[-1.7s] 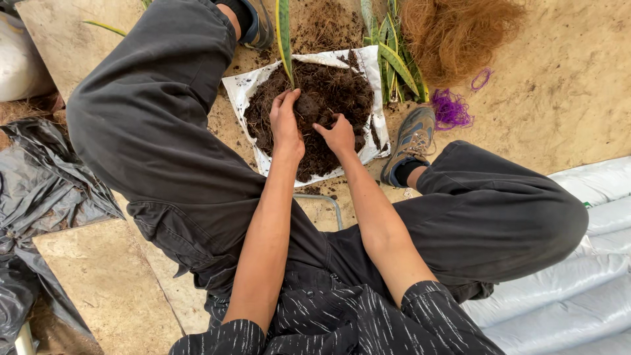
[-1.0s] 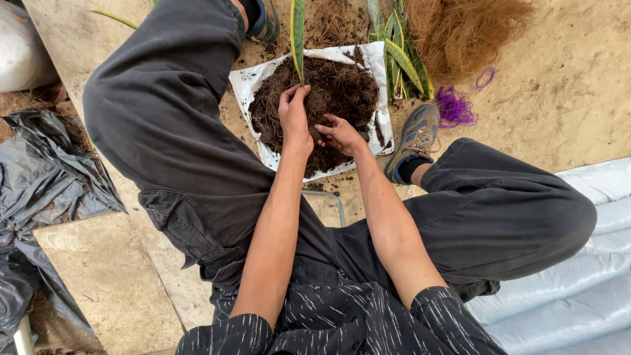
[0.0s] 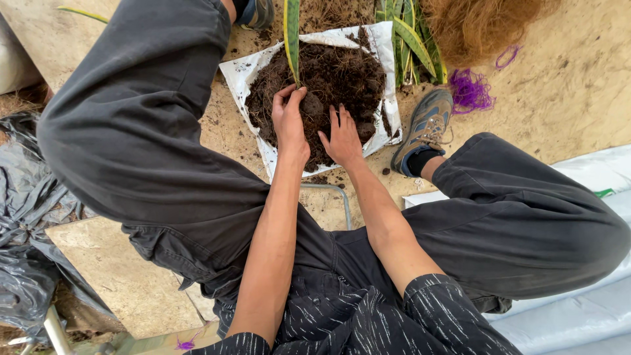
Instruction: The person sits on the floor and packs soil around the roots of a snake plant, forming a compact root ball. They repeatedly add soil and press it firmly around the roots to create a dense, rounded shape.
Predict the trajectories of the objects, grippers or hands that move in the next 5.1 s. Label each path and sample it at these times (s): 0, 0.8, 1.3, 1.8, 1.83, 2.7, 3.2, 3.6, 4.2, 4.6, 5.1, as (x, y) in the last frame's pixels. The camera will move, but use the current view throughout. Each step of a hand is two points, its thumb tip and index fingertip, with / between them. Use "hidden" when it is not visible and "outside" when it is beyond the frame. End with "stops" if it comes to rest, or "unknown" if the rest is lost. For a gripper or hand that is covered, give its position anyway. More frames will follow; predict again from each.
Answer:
snake plant with soil root ball: (310, 103) (318, 111) (324, 108) (341, 105) (340, 111) (368, 124) (394, 115) (410, 119) (422, 143) (409, 134) (416, 141)
left hand: (302, 90)/(298, 86) (312, 99)/(307, 96) (312, 92)/(320, 86) (324, 88)/(345, 75) (324, 91)/(346, 77) (352, 108)/(368, 98) (436, 160)/(408, 115) (451, 162)/(436, 127) (457, 157)/(437, 154) (434, 135)/(420, 121) (451, 173)/(435, 166)
right hand: (314, 126)/(331, 96) (327, 105)/(335, 110) (337, 100)/(332, 112) (368, 108)/(346, 123) (372, 108)/(350, 123) (450, 92)/(412, 91) (440, 94)/(405, 86) (437, 84)/(407, 78) (472, 103)/(420, 106) (465, 100)/(418, 90) (428, 84)/(411, 87)

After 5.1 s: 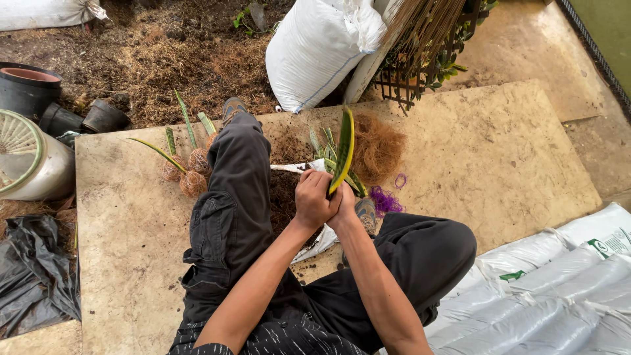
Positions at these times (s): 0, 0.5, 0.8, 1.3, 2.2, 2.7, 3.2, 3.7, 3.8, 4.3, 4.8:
snake plant with soil root ball: (331, 191) (326, 174) (334, 181) (326, 189) (334, 190) (333, 181) (341, 185) (344, 184) (343, 182) (343, 186) (342, 188)
left hand: (340, 183)/(333, 181) (338, 167)/(331, 165) (354, 179)/(340, 173) (338, 175)/(330, 189) (347, 178)/(335, 182) (337, 164)/(325, 170) (351, 182)/(352, 174) (348, 183)/(347, 172) (349, 181)/(347, 167) (348, 184)/(347, 178) (346, 188)/(342, 181)
right hand: (337, 175)/(329, 176) (343, 165)/(329, 166) (340, 166)/(329, 163) (338, 173)/(328, 177) (343, 173)/(327, 172) (341, 168)/(327, 167) (354, 164)/(342, 167) (356, 163)/(348, 166) (357, 163)/(348, 166) (352, 168)/(343, 171) (352, 169)/(342, 170)

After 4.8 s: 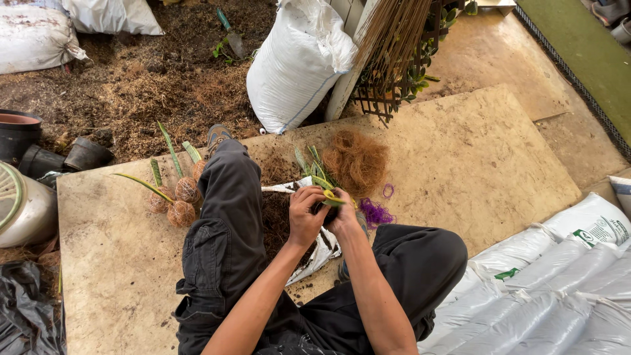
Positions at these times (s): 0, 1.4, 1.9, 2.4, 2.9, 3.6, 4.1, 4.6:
snake plant with soil root ball: (328, 205) (311, 209) (311, 195) (318, 206) (323, 209) (312, 198) (315, 204) (317, 199)
left hand: (331, 204)/(326, 198) (325, 194)/(318, 201) (305, 179)/(306, 181) (329, 202)/(321, 197) (334, 203)/(327, 199) (325, 189)/(313, 188) (318, 194)/(311, 197) (328, 194)/(319, 194)
right hand: (336, 185)/(327, 187) (326, 190)/(314, 190) (329, 185)/(314, 183) (333, 197)/(316, 199) (334, 196)/(321, 196) (325, 188)/(311, 186) (318, 191)/(306, 196) (322, 186)/(309, 189)

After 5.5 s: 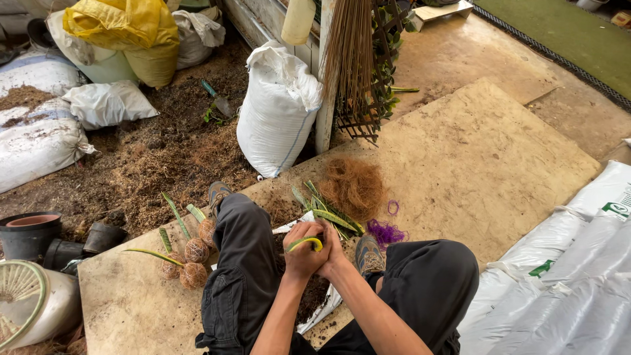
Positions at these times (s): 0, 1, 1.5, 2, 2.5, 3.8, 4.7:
snake plant with soil root ball: (317, 243) (317, 240) (303, 237) (316, 250) (305, 227) (259, 252) (265, 257)
left hand: (327, 231)/(321, 230) (329, 237)/(319, 232) (311, 223)/(308, 232) (323, 238)/(316, 237) (318, 229)/(300, 212) (271, 244)/(260, 248) (277, 250)/(266, 254)
right hand: (324, 223)/(314, 229) (326, 220)/(312, 225) (319, 225)/(308, 229) (319, 222)/(309, 228) (325, 213)/(308, 219) (301, 269)/(307, 253) (294, 294)/(304, 288)

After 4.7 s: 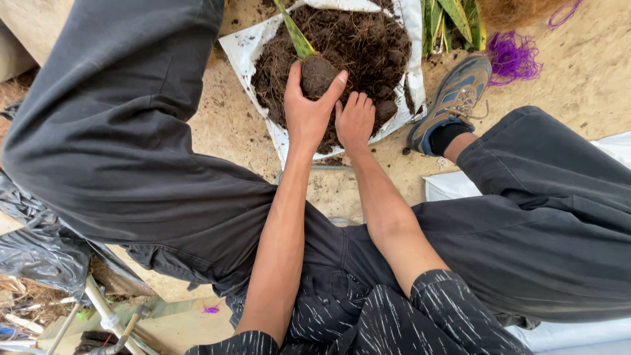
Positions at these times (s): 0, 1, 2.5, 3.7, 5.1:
snake plant with soil root ball: (317, 75) (334, 76) (430, 152) (424, 167) (407, 139)
left hand: (343, 74)/(317, 62) (357, 85)/(334, 53) (450, 187)/(439, 144) (367, 119)/(421, 106) (362, 93)/(419, 84)
right hand: (337, 99)/(353, 94) (371, 58)/(366, 75) (457, 107)/(446, 91) (442, 178)/(445, 125) (414, 129)/(415, 103)

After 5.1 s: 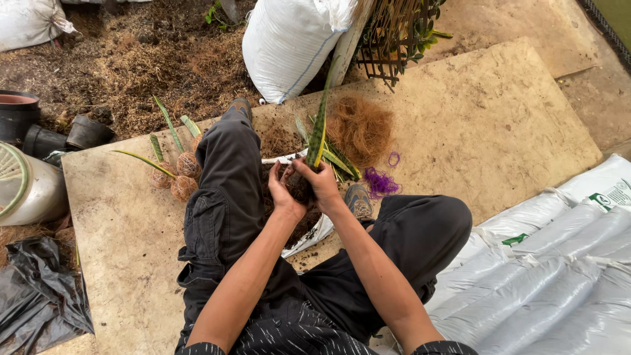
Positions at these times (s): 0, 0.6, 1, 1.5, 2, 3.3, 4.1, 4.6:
right hand: (295, 164)/(297, 162) (303, 166)/(296, 161) (305, 165)/(300, 162) (296, 170)/(295, 165) (297, 182)/(298, 162) (305, 159)/(304, 160) (305, 167)/(296, 158) (314, 166)/(306, 160)

